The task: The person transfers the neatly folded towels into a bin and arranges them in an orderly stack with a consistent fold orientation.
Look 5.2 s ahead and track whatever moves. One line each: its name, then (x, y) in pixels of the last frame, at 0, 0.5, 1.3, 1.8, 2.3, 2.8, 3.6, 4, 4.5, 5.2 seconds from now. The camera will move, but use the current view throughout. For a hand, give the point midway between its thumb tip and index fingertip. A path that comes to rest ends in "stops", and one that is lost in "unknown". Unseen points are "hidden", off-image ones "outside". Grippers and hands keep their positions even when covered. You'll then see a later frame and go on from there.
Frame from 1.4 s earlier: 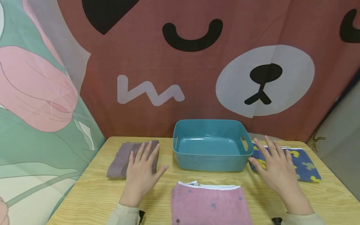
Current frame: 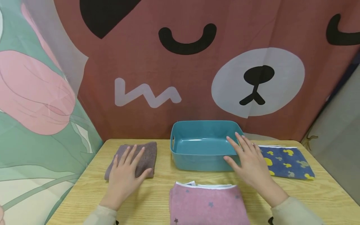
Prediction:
left hand: (149, 159) (142, 161) (131, 161) (125, 161) (119, 161) (115, 160) (113, 157) (114, 156) (113, 157) (113, 160)
right hand: (227, 147) (212, 149) (191, 152) (179, 151) unknown

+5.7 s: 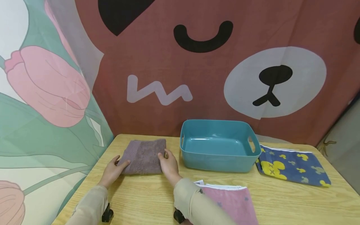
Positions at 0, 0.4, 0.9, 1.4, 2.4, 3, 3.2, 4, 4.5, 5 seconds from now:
left hand: (125, 158) (124, 159) (127, 161) (126, 162) (125, 160) (125, 158) (125, 158) (122, 159) (121, 162) (120, 166)
right hand: (164, 150) (163, 154) (162, 158) (159, 160) (158, 157) (158, 158) (158, 158) (157, 159) (156, 163) (158, 166)

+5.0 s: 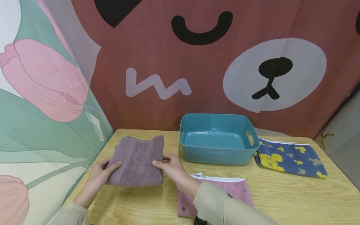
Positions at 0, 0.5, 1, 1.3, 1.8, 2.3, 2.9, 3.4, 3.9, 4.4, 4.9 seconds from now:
left hand: (120, 160) (123, 166) (126, 171) (129, 174) (139, 177) (148, 180) (159, 181) (170, 182) (181, 184) (188, 182) (192, 176)
right hand: (158, 160) (162, 168) (168, 172) (172, 174) (183, 177) (194, 179) (208, 181) (220, 182) (232, 181) (241, 182) (247, 178)

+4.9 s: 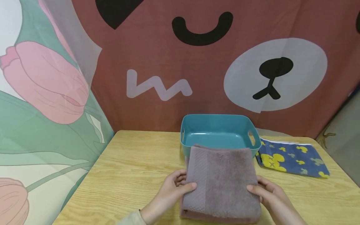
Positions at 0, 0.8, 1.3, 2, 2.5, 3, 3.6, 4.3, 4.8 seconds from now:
left hand: (194, 177) (197, 163) (198, 156) (198, 145) (199, 138) (200, 130) (200, 124) stops
right hand: (249, 178) (251, 165) (249, 159) (247, 148) (246, 140) (246, 130) (242, 124) (240, 122) (239, 126)

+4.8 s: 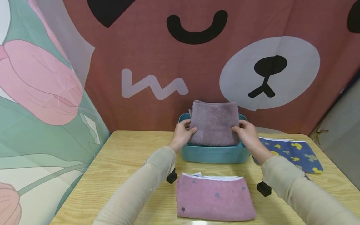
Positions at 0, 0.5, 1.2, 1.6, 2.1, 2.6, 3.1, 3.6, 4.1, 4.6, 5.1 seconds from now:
left hand: (196, 124) (197, 127) (197, 130) (198, 129) (198, 128) (197, 124) (200, 128) (202, 136) (196, 150) (192, 162) (184, 173)
right hand: (235, 124) (234, 127) (233, 130) (234, 130) (232, 129) (233, 128) (234, 127) (238, 135) (242, 148) (246, 160) (251, 170)

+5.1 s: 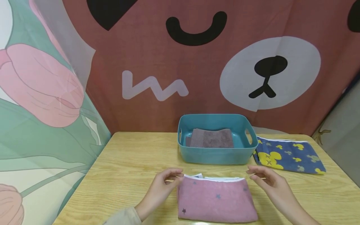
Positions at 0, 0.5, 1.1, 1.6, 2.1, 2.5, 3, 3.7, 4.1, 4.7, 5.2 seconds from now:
left hand: (184, 175) (182, 183) (180, 190) (180, 195) (180, 197) (180, 197) (184, 199) (185, 197) (185, 196) (184, 194) (184, 192)
right hand: (252, 171) (254, 180) (254, 190) (255, 196) (252, 199) (250, 198) (248, 198) (247, 196) (248, 196) (250, 193) (251, 189)

